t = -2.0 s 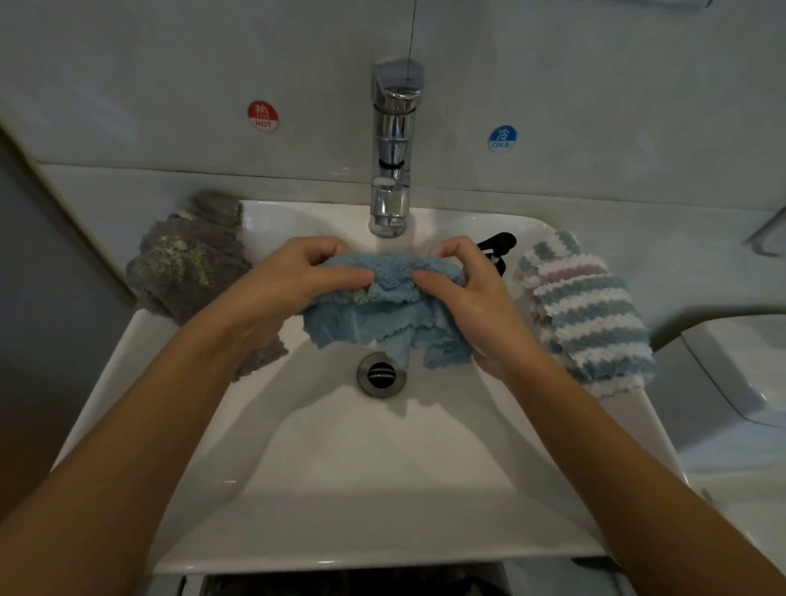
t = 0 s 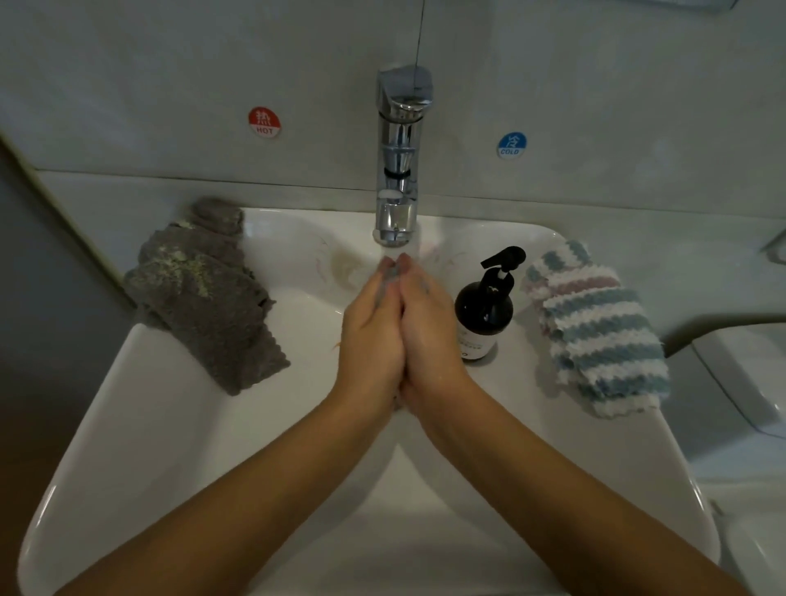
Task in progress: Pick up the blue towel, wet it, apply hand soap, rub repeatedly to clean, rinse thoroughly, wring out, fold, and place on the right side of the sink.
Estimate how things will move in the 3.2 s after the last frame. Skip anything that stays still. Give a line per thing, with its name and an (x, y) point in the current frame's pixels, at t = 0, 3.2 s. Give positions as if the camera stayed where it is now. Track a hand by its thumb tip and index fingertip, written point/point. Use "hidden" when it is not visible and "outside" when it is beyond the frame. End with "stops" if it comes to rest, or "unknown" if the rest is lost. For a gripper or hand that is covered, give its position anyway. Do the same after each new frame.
blue towel: (392, 280) (396, 260)
left hand: (395, 279)/(401, 260) (389, 260)/(399, 234)
right hand: (373, 310)/(316, 298) (385, 270)/(363, 272)

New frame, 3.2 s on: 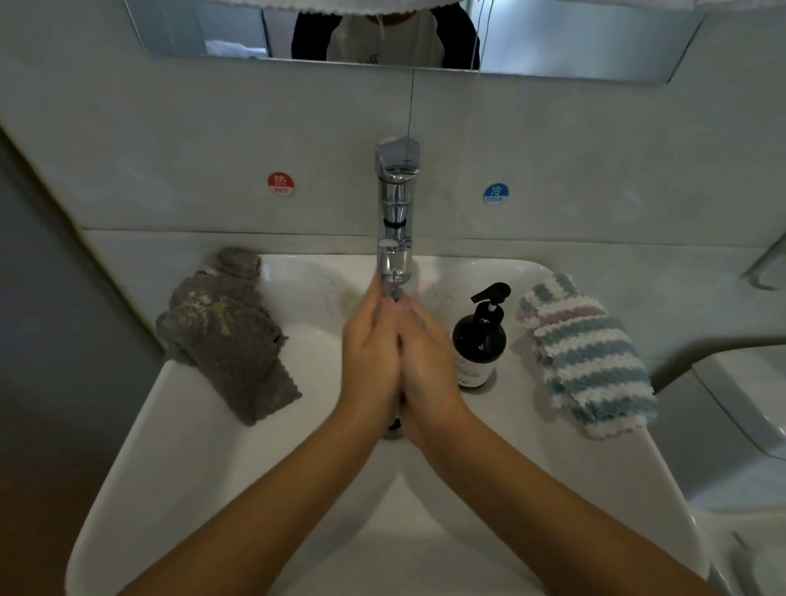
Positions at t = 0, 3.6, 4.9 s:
blue towel: (397, 296) (413, 310) (395, 315)
left hand: (391, 296)/(399, 273) (409, 303)/(415, 281) (385, 290)/(383, 290)
right hand: (387, 305)/(368, 308) (400, 293)/(383, 298) (386, 297)/(385, 290)

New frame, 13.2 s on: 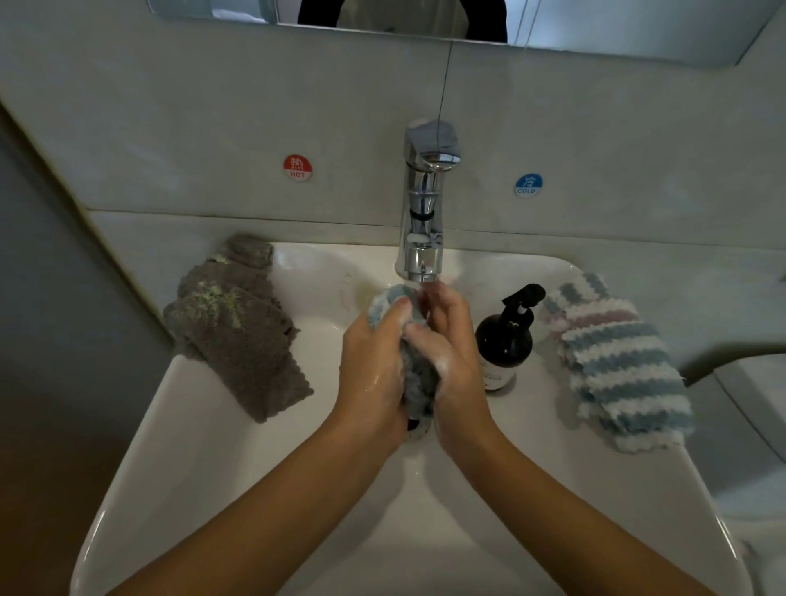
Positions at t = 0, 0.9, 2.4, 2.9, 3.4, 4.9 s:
blue towel: (414, 350) (417, 352) (420, 320) (440, 320) (439, 339) (431, 346)
left hand: (373, 300)/(404, 310) (424, 291)/(409, 300) (418, 293)/(440, 306) (407, 360)/(423, 358) (404, 284)/(402, 291) unknown
right hand: (404, 326)/(411, 281) (410, 308)/(428, 328) (420, 318)/(395, 322) (472, 331)/(496, 308) (439, 293)/(404, 302) (431, 309)/(408, 306)

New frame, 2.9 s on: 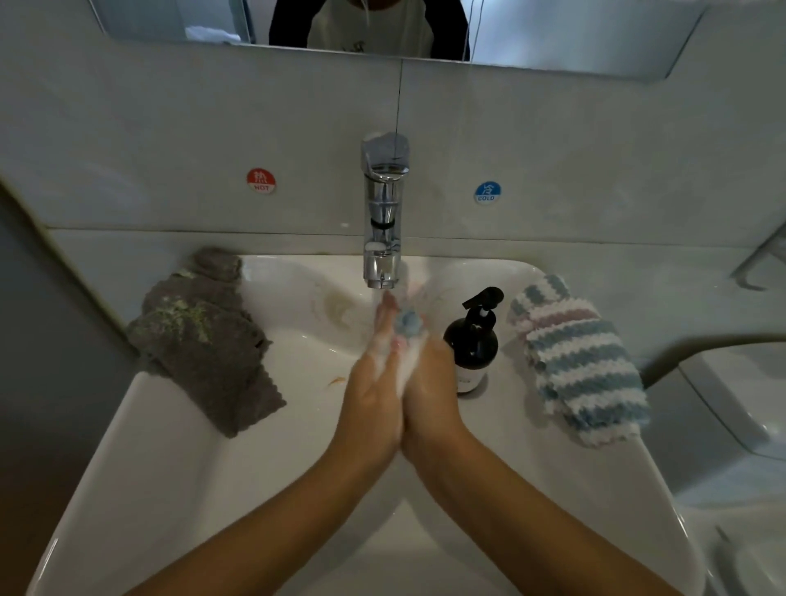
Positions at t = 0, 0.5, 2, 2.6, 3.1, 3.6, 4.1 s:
blue towel: (408, 326) (404, 345) (397, 351) (368, 349) (387, 337) (412, 337) (379, 339)
left hand: (376, 366)/(392, 364) (364, 291)/(368, 299) unknown
right hand: (438, 335)/(461, 312) (402, 299)/(371, 309) (395, 315)/(373, 313) (360, 336)/(346, 340) (397, 367)/(351, 345) (415, 300)/(402, 305) (394, 312)/(390, 302)

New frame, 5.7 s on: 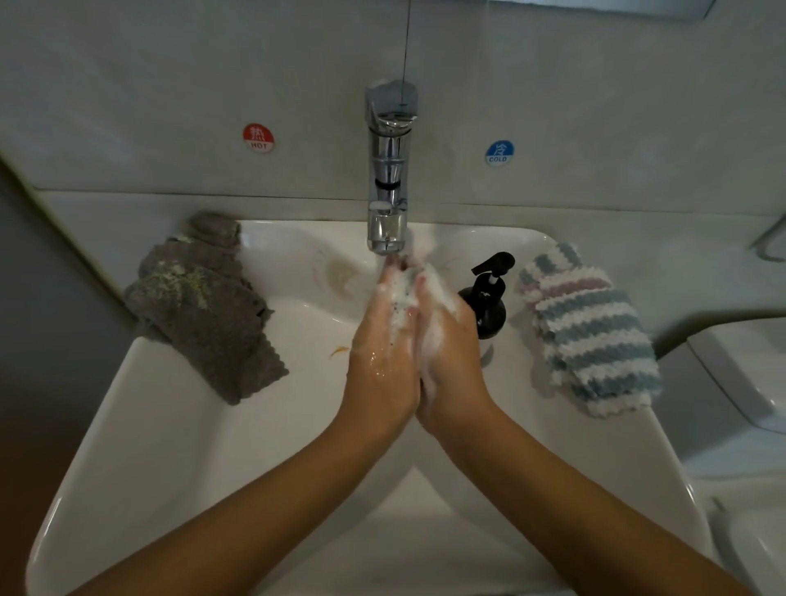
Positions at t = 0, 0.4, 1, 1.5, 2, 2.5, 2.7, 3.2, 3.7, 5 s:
blue towel: (407, 295) (400, 307) (386, 304) (378, 296) (391, 296) (377, 295) (419, 290) (408, 286) (392, 287) (373, 301)
left hand: (412, 293)/(407, 257) (391, 283)/(395, 246) (367, 285)/(357, 243) (371, 277)/(382, 280) (375, 271)/(394, 275) (361, 260)/(371, 255) (412, 317)/(413, 276) (398, 302)/(398, 257) (402, 285)/(401, 293) (335, 311)/(366, 268)
right hand: (409, 281)/(389, 285) (395, 290)/(374, 292) (397, 297)/(377, 291) (379, 298)/(363, 288) (387, 301)/(366, 311) (374, 291)/(353, 302) (409, 286)/(395, 294) (420, 285)/(405, 277) (409, 278)/(394, 258) (399, 297)/(400, 255)

